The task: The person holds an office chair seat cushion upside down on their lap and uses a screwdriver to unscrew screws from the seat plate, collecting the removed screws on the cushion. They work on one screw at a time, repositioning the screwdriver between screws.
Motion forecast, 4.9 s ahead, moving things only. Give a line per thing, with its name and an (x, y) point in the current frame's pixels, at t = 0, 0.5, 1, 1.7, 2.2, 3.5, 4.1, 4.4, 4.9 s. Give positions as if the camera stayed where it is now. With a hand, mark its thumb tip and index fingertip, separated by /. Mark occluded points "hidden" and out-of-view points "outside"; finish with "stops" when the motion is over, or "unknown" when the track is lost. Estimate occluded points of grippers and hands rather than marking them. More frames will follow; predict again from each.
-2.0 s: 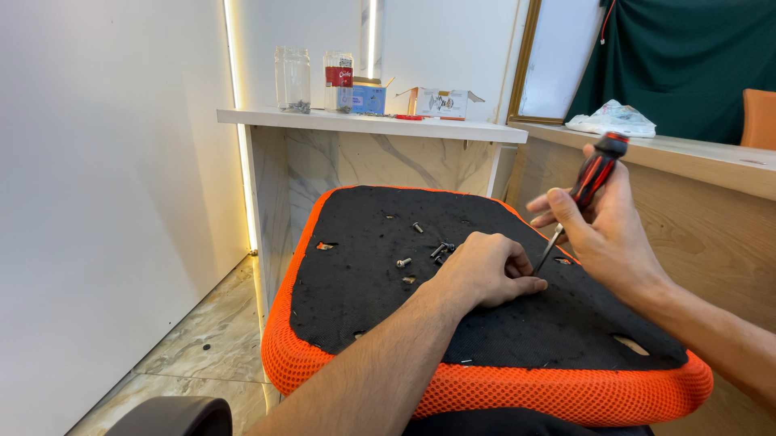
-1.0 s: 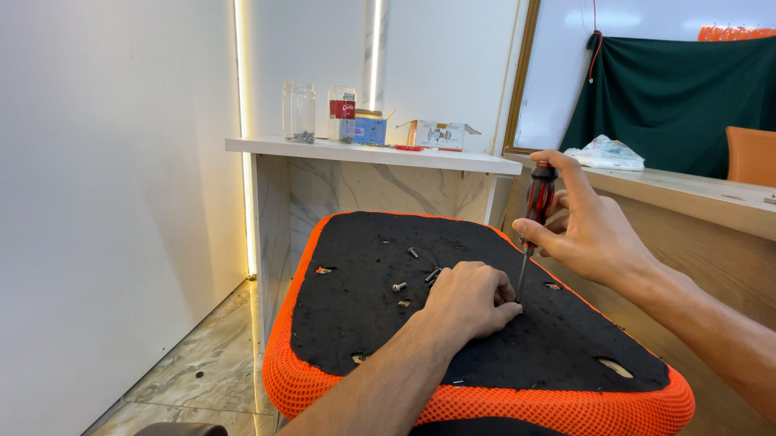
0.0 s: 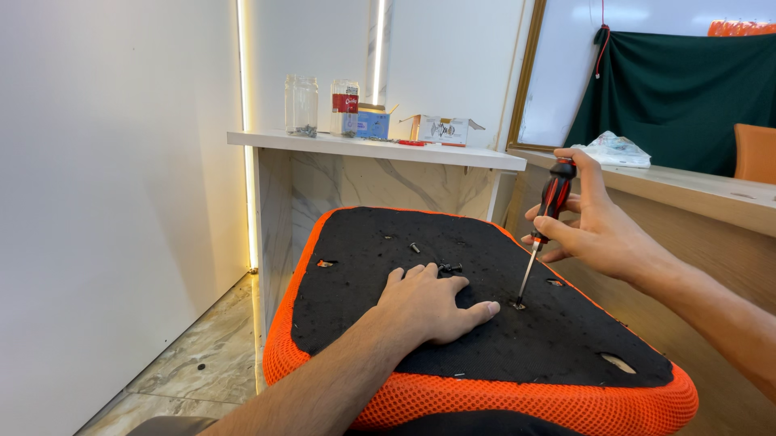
red and black screwdriver: (544, 226) (548, 226) (559, 227) (537, 224) (533, 225) (531, 224) (538, 223) (530, 225) (520, 225)
right hand: (527, 214)/(554, 146) (535, 225)/(562, 158) (551, 227)/(584, 164) (521, 220)/(540, 153) (520, 225)/(543, 157) (510, 216)/(527, 147) (522, 216)/(546, 156) (514, 219)/(538, 157) (507, 219)/(519, 150)

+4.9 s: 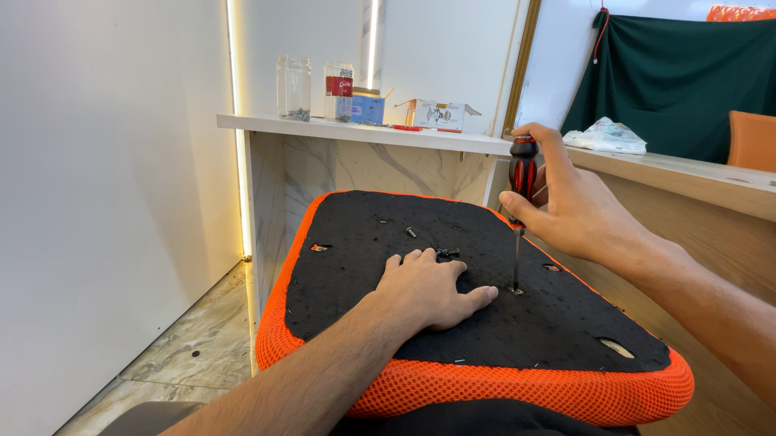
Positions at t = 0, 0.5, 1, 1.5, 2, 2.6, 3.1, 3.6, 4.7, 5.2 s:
red and black screwdriver: (520, 210) (525, 207) (529, 208) (529, 208) (531, 208) (528, 208) (536, 209) (524, 209) (523, 211) (535, 211)
right hand: (507, 204)/(520, 132) (510, 204)/(516, 127) (514, 202)/(534, 137) (518, 198)/(540, 136) (513, 195)/(528, 126) (520, 198)/(542, 138) (517, 200)/(541, 132) (509, 208)/(528, 132) (508, 197)/(522, 126) (528, 189)/(544, 130)

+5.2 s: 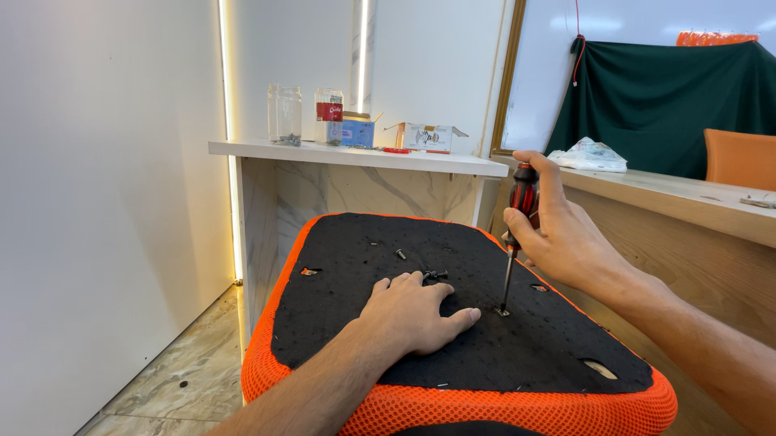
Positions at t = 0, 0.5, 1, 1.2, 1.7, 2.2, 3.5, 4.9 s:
right hand: (508, 212)/(522, 156) (501, 227)/(516, 166) (500, 222)/(520, 158) (500, 224)/(520, 157) (501, 223)/(528, 159) (508, 219)/(535, 155) (513, 223)/(531, 155) (502, 233)/(522, 162)

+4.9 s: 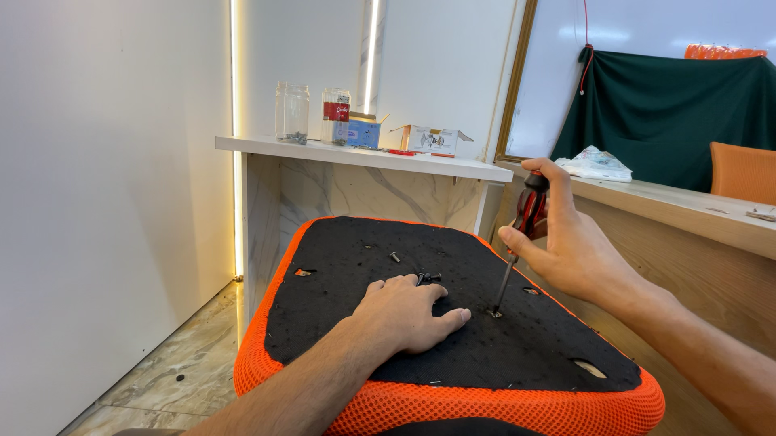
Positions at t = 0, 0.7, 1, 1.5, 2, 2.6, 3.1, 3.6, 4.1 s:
red and black screwdriver: (520, 237) (515, 236) (517, 236) (521, 237) (519, 236) (516, 239) (509, 238) (490, 246) (503, 239)
right hand: (503, 235)/(526, 165) (505, 238)/(532, 167) (503, 236)/(535, 163) (506, 231)/(538, 160) (505, 227)/(531, 158) (502, 239)/(526, 169) (494, 229)/(498, 157) (475, 247)/(473, 174) (483, 241)/(510, 157)

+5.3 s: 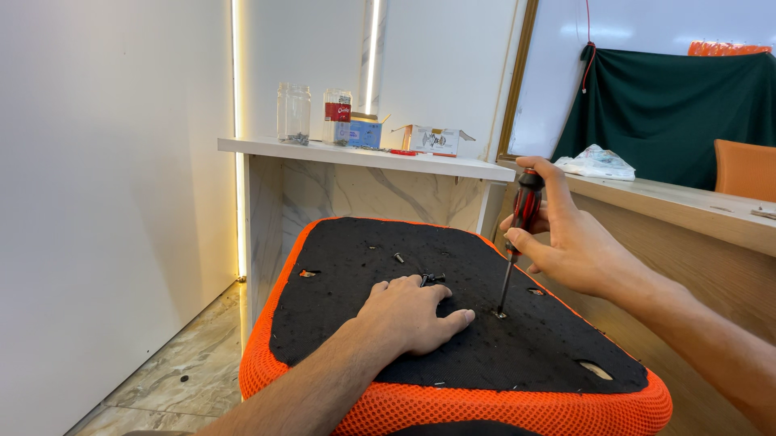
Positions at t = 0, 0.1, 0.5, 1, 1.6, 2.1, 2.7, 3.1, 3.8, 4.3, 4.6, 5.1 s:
right hand: (501, 234)/(517, 161) (500, 236)/(512, 160) (500, 239)/(519, 162) (512, 243)/(536, 175) (514, 222)/(534, 158) (505, 233)/(524, 163) (523, 230)/(551, 172) (519, 227)/(550, 166) (518, 235)/(545, 173) (514, 229)/(534, 165) (513, 223)/(530, 166) (515, 225)/(544, 163)

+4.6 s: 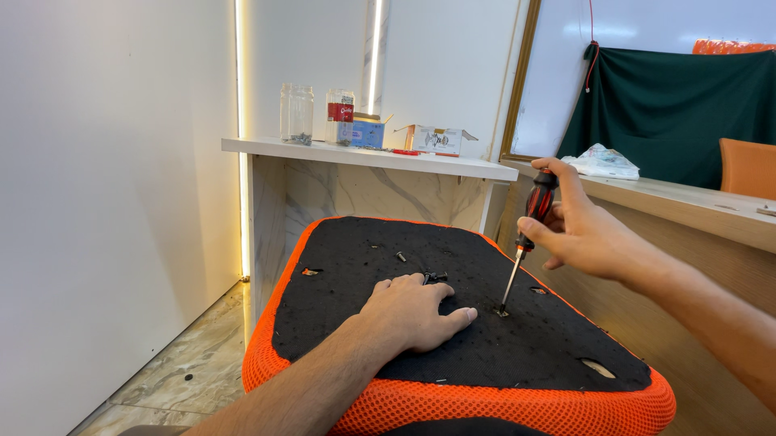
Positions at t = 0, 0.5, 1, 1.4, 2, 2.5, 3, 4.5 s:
red and black screwdriver: (526, 237) (531, 237) (558, 268) (560, 286) (535, 273) (523, 286) stops
right hand: (516, 222)/(533, 164) (518, 224)/(547, 161) (557, 252)/(594, 228) (568, 271)/(605, 259) (547, 259)/(543, 266) (529, 266)/(538, 267) (532, 269)/(525, 275) (530, 269)/(527, 274)

